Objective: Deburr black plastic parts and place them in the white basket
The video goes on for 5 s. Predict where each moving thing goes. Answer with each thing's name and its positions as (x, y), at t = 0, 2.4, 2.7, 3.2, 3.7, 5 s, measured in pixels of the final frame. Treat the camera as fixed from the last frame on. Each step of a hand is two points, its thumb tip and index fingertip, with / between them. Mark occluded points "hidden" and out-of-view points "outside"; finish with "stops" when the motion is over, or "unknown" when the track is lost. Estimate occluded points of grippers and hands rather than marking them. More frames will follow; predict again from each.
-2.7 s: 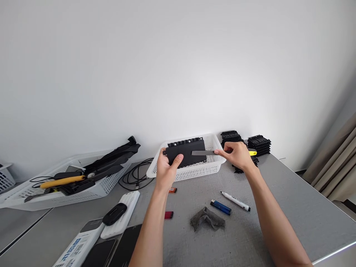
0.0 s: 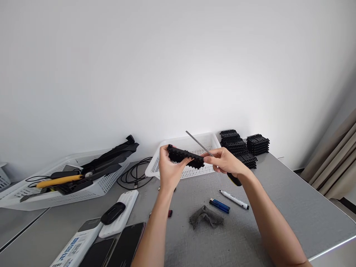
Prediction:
black plastic part: (186, 156) (195, 149) (196, 148) (190, 153) (189, 155) (188, 156)
metal file with yellow and black handle: (214, 157) (225, 152) (227, 151) (224, 148) (220, 155) (227, 151)
right hand: (203, 160)/(199, 161) (213, 144)/(212, 146) (213, 144)/(215, 146) (217, 139)/(213, 148) (209, 153)/(218, 160) (216, 151)/(224, 159)

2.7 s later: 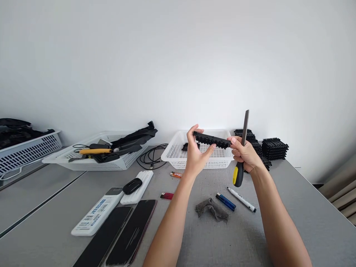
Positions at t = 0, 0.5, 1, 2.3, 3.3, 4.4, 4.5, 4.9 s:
black plastic part: (212, 140) (205, 144) (204, 146) (202, 147) (212, 151) (206, 142) (207, 142) (209, 144)
metal file with yellow and black handle: (243, 148) (241, 144) (235, 150) (243, 148) (236, 148) (241, 141) (242, 143) (236, 152)
left hand: (215, 145)/(199, 127) (210, 144)/(192, 139) (208, 147)/(191, 142) (202, 148)/(191, 143) (208, 151)/(202, 147) (203, 145)/(199, 138) (203, 145)/(199, 139) (205, 146)/(200, 142)
right hand: (230, 138)/(230, 141) (235, 134)/(228, 143) (225, 147)/(232, 156) (232, 146)/(238, 156) (223, 146)/(226, 151) (243, 133)/(245, 148) (239, 134)/(247, 149) (222, 145)/(240, 155)

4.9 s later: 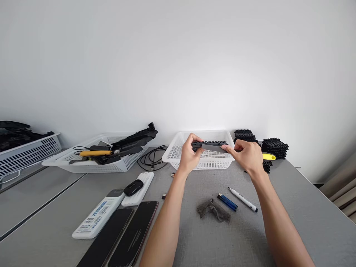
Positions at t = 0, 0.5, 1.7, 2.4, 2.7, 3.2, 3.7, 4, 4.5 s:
metal file with yellow and black handle: (238, 152) (241, 152) (246, 151) (245, 151) (247, 147) (235, 149) (235, 144) (234, 146) (233, 149)
left hand: (207, 146)/(201, 143) (209, 147)/(203, 145) (205, 148)/(196, 144) (205, 148)/(196, 144) (202, 146)/(191, 141) (208, 144)/(203, 138) unknown
right hand: (223, 145)/(241, 155) (225, 146)/(243, 155) (232, 145)/(247, 154) (233, 145)/(248, 154) (240, 139)/(251, 151) (226, 141)/(230, 149) (223, 145)/(224, 145) (223, 143)/(223, 139) (220, 149)/(221, 148)

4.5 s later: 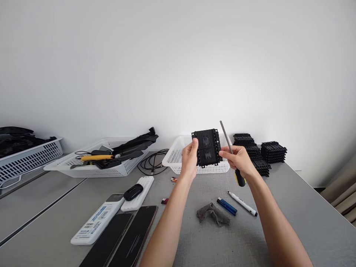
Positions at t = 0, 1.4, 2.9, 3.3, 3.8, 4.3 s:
metal file with yellow and black handle: (231, 153) (230, 154) (255, 195) (257, 204) (256, 207) (254, 205)
left hand: (196, 140)/(202, 148) (196, 139)/(202, 149) (188, 137)/(205, 135) (188, 136)/(205, 136) (188, 136)/(205, 137) (187, 136)/(202, 136)
right hand: (219, 153)/(220, 152) (219, 152)/(220, 152) (247, 189)/(245, 187) (246, 195)/(244, 192) (238, 198)/(234, 189) (214, 216)/(209, 213)

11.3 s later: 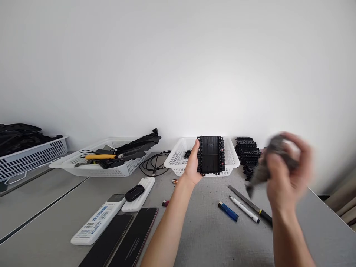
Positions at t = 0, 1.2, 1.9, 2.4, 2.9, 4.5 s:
black plastic part: (211, 155) (203, 152) (207, 153) (216, 159) hidden (217, 161)
gray abrasive cloth: hidden (225, 157) (226, 158) (222, 160) (210, 174) (220, 161)
left hand: (198, 141)/(213, 142) (191, 140)/(205, 141) (197, 141)/(209, 142) (212, 149)/(218, 147) unknown

